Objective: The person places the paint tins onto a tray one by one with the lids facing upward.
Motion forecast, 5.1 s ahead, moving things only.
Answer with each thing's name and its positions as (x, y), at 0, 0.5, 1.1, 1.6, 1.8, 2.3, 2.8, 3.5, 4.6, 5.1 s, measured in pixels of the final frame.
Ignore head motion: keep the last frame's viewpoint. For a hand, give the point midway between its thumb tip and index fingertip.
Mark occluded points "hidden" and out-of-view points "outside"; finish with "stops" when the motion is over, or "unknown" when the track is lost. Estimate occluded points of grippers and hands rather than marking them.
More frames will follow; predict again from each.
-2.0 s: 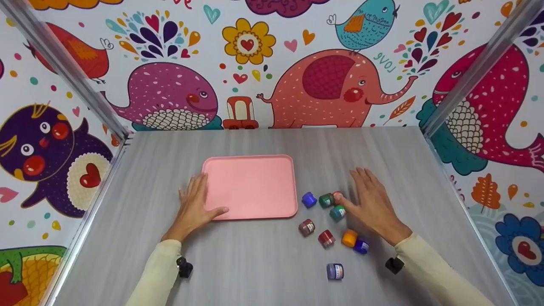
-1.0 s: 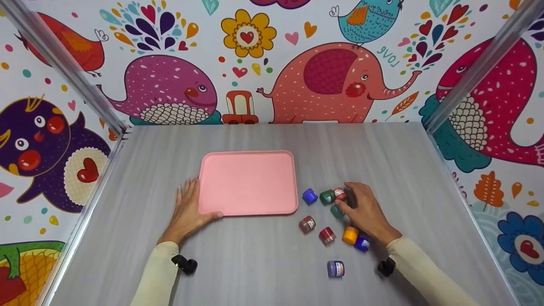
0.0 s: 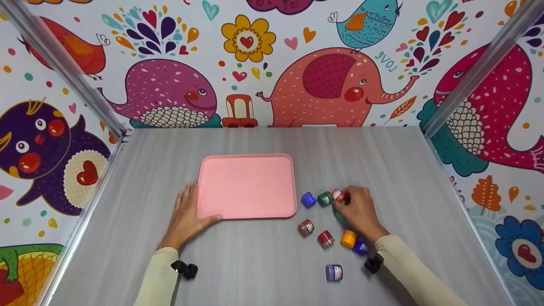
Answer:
orange-red paint tin: (338, 196) (340, 194) (334, 189) (329, 184) (326, 184) (318, 185) (307, 186) (289, 191) (281, 198) (280, 199)
teal paint tin: (340, 217) (353, 227) (348, 222) stops
right hand: (337, 204) (340, 200) (331, 195) (326, 190) (322, 190) (314, 191) (302, 191) (285, 197) (281, 202) (297, 197)

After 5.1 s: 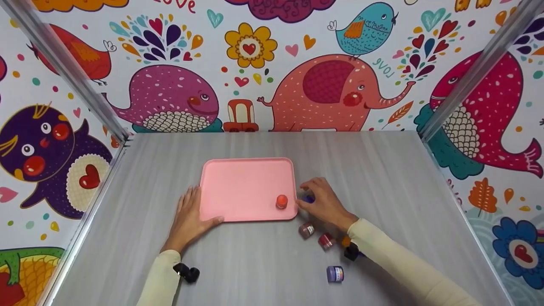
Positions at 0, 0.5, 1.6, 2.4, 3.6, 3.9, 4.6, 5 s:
blue paint tin: (308, 200) (308, 200) (305, 204) (307, 201) (303, 190) (300, 186) (283, 181) (270, 186)
right hand: (298, 200) (310, 202) (302, 210) (304, 205) (300, 195) (297, 192) (279, 187) (266, 192)

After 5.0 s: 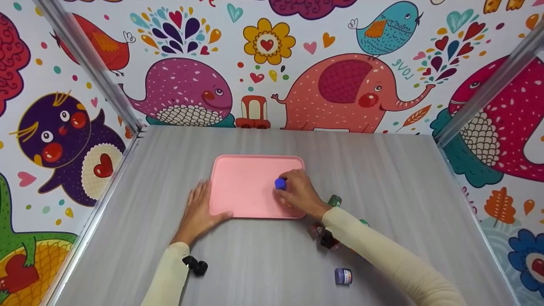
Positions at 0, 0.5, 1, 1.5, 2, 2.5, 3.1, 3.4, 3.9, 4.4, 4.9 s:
blue paint tin: (280, 184) (264, 189) (254, 196) (249, 198) stops
right hand: (277, 190) (261, 195) (250, 200) (246, 203) (261, 201) (286, 197) (308, 196) (323, 193) (335, 201) (334, 204) (331, 207)

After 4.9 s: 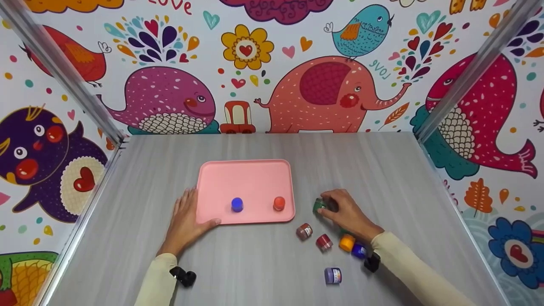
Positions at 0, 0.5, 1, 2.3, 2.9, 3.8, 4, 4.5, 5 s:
dark green paint tin: (320, 206) (320, 205) (321, 206) (314, 198) (309, 193) (288, 185) (285, 182) (269, 181) (259, 184)
right hand: (319, 207) (318, 210) (318, 212) (312, 206) (305, 200) (283, 193) (280, 190) (266, 190) (255, 191)

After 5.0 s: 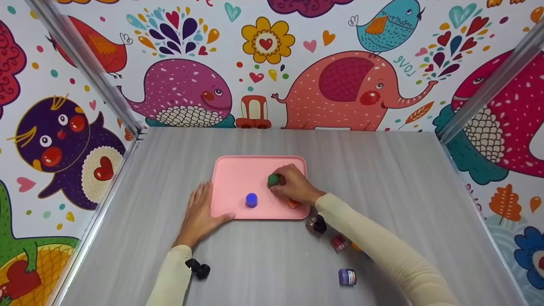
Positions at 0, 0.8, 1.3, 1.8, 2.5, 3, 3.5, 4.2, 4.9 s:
right hand: (270, 187) (265, 188) (264, 188) (271, 188) (289, 194) (303, 205) (308, 220) (310, 238) (314, 234)

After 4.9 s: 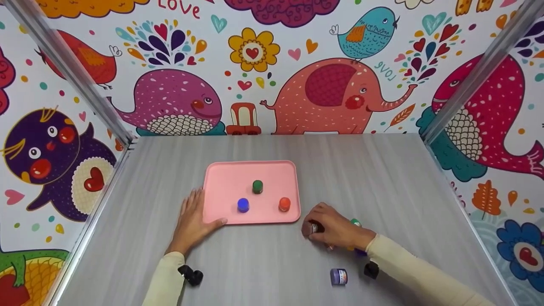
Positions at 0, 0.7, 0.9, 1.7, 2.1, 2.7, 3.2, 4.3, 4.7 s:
brown paint tin: (309, 229) (318, 205) (317, 202) (308, 188) (299, 184) (290, 182) (284, 179) stops
right hand: (306, 236) (313, 214) (312, 210) (303, 197) (294, 192) (284, 189) (280, 187) (286, 183) (296, 186)

